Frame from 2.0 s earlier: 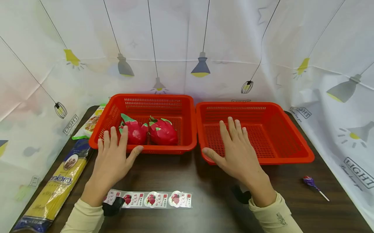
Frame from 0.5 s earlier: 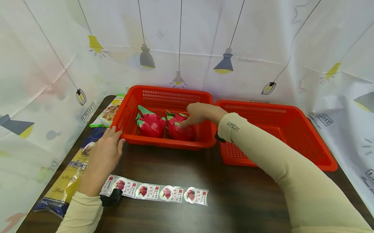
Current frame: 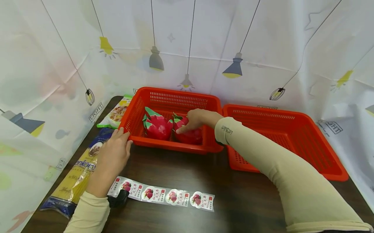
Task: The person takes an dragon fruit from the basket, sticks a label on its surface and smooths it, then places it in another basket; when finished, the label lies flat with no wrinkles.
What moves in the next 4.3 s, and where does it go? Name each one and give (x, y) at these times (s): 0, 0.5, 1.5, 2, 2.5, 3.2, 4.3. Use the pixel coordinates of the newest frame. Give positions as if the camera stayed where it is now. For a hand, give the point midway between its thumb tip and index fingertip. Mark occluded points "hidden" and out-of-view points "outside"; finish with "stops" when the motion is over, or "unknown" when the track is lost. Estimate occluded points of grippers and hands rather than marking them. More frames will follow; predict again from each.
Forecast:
pink dragon fruit with green tips: (188, 130) (188, 130) (191, 129) (190, 124) (201, 114) (244, 146) (256, 209)
right hand: (191, 129) (190, 131) (192, 127) (193, 123) (205, 114) (248, 140) (260, 196)

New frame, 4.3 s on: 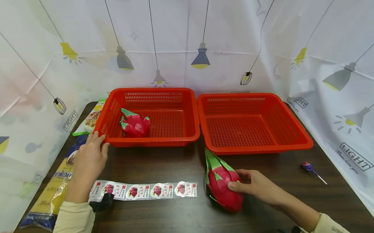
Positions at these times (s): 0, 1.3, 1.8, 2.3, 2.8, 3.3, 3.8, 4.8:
pink dragon fruit with green tips: (224, 186) (224, 187) (223, 186) (223, 194) stops
long strip of fruit labels: (145, 192) (145, 192) (129, 192) (122, 188) (123, 187) (122, 184) (146, 196) (147, 194)
white dragon fruit sticker: (185, 190) (185, 190) (185, 190) (180, 181) (188, 183) (188, 185) (185, 191) (189, 179)
white dragon fruit sticker: (161, 190) (161, 190) (170, 190) (165, 184) (170, 185) (165, 184) (163, 193) (160, 194)
left hand: (115, 138) (175, 192) (172, 186) (168, 182) (175, 184) (177, 181) (177, 182) (173, 185)
right hand: (235, 176) (232, 173) (230, 172) (225, 164) (188, 170) (188, 176) (185, 184) (194, 173)

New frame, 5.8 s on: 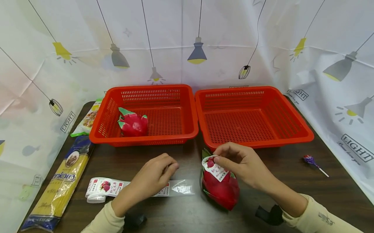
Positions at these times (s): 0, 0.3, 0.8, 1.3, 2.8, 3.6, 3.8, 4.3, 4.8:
pink dragon fruit with green tips: (221, 186) (221, 186) (221, 186) (221, 186) (222, 181) (224, 183) (225, 186) (231, 199) (249, 162)
white dragon fruit sticker: (215, 168) (215, 178) (215, 179) (219, 178) (219, 178) (218, 179) (218, 182) (220, 196) (232, 160)
left hand: (185, 168) (210, 169) (217, 168) (220, 169) (218, 170) (231, 176) (232, 178) (234, 188) (248, 153)
right hand: (221, 158) (222, 166) (229, 183) (234, 184) (249, 167) (311, 130) stops

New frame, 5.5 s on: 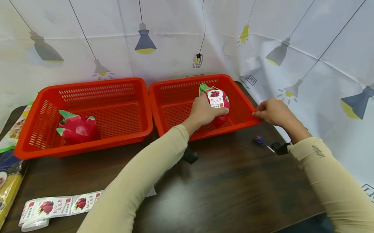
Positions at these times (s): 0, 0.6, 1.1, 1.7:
pink dragon fruit with green tips: (217, 105) (225, 110) stops
white dragon fruit sticker: (216, 98) (227, 104) stops
left hand: (223, 103) (231, 107) (231, 108) (232, 110)

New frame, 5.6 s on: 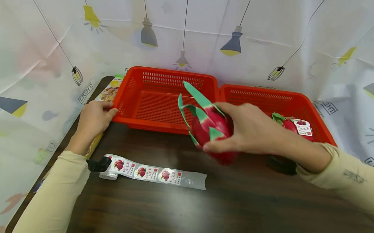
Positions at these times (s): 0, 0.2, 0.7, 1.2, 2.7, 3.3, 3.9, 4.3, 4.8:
pink dragon fruit with long green leaves: hidden (225, 169) (233, 185) (230, 180) (238, 186) stops
long strip of fruit labels: (152, 173) (152, 173) (152, 173) (152, 173) (156, 174) (152, 178) (152, 185) stops
white dragon fruit sticker: (170, 176) (170, 176) (170, 176) (170, 176) (173, 175) (176, 179) (173, 187) (171, 191) (171, 190)

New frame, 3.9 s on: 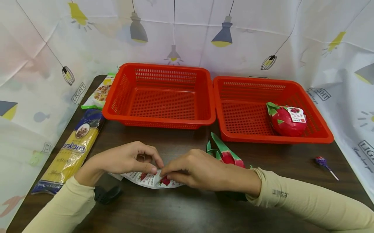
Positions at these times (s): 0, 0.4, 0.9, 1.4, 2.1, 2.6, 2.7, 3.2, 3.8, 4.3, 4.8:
pink dragon fruit with long green leaves: (230, 162) (230, 162) (230, 162) (230, 162) (230, 162) (230, 162) (230, 162) (230, 162) (230, 162) (236, 172) (234, 173)
long strip of fruit labels: (147, 179) (145, 183) (145, 180) (148, 174) stops
white dragon fruit sticker: (168, 181) (167, 185) (167, 183) (201, 167) (250, 153) (247, 169) (247, 170) (241, 169) (240, 169) (238, 169) (236, 169)
left hand: (166, 168) (164, 173) (163, 170) (160, 165) (161, 160) (228, 156) (237, 158) (242, 161) (239, 157) (240, 163) (236, 165)
right hand: (172, 176) (170, 179) (172, 178) (207, 157) (258, 147) (256, 162) (255, 163) (250, 161) (250, 171) (253, 169) (268, 162)

